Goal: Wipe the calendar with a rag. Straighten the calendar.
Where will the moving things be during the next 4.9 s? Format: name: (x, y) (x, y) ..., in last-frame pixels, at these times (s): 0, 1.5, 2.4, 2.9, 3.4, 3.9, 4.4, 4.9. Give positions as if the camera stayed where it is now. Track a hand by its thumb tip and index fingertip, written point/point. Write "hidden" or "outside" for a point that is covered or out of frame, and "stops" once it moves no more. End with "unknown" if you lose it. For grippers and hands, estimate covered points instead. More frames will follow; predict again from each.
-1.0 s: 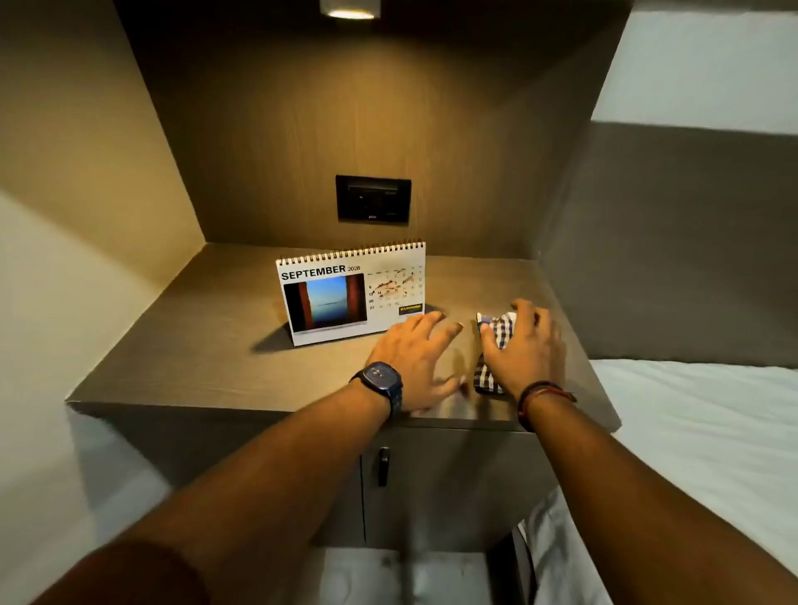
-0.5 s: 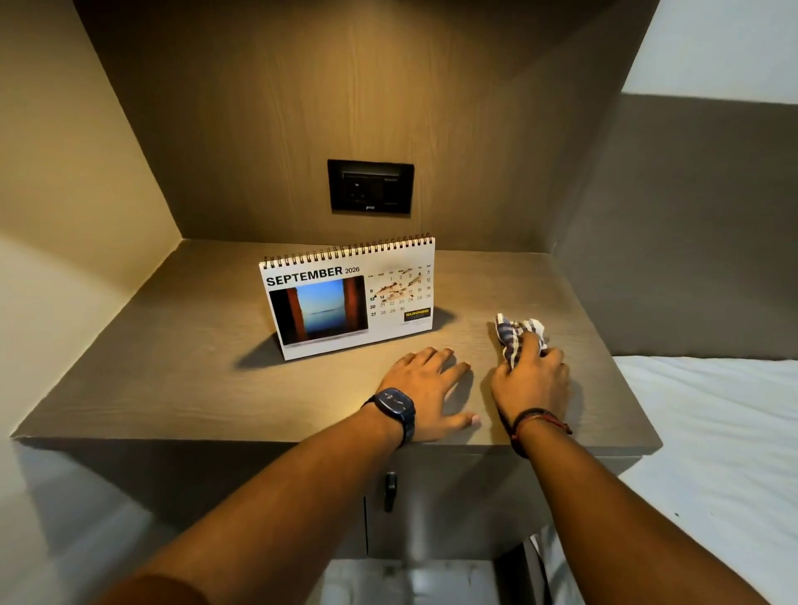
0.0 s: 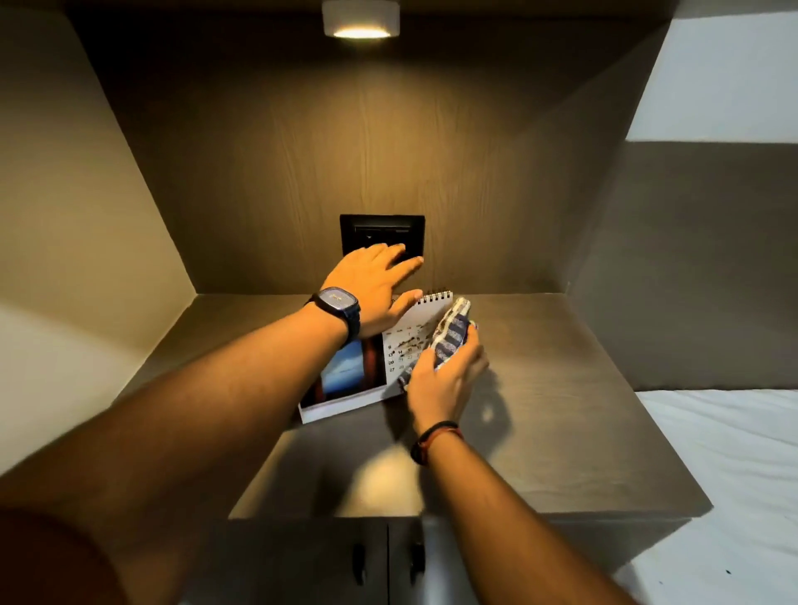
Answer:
checkered rag: (444, 341) (380, 367) (397, 368) (401, 355) (404, 353) (375, 368) (517, 369) (555, 397)
left hand: (419, 289)/(418, 254) (414, 298)/(416, 283) (414, 301)/(416, 281) (413, 299)/(422, 270) (412, 299)/(422, 271) (412, 296)/(421, 269) (442, 317)/(435, 250) (517, 462)/(498, 394)
right hand: (431, 352)/(464, 323) (357, 389)/(386, 345) (374, 401)/(409, 351) (373, 378)/(404, 333) (376, 381)/(411, 336) (365, 398)/(368, 364) (514, 400)/(515, 354) (528, 414)/(546, 371)

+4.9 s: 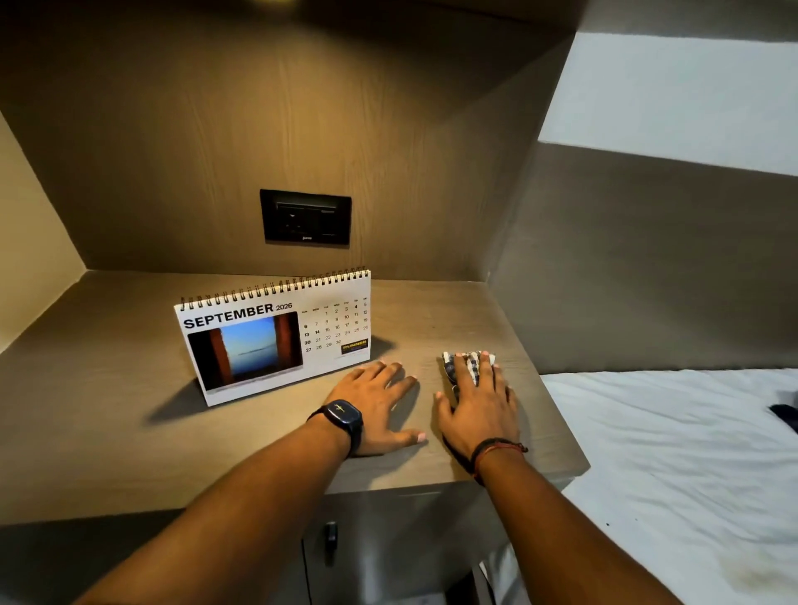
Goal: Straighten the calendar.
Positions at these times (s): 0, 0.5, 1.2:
checkered rag: (466, 374) (481, 396) (481, 396)
spiral-bound desk calendar: (281, 337) (281, 337) (268, 321)
left hand: (427, 435)/(414, 373) (382, 367)/(359, 301) (208, 281)/(188, 297)
right hand: (440, 391)/(459, 351) (385, 334)/(423, 296) (311, 276)/(357, 279)

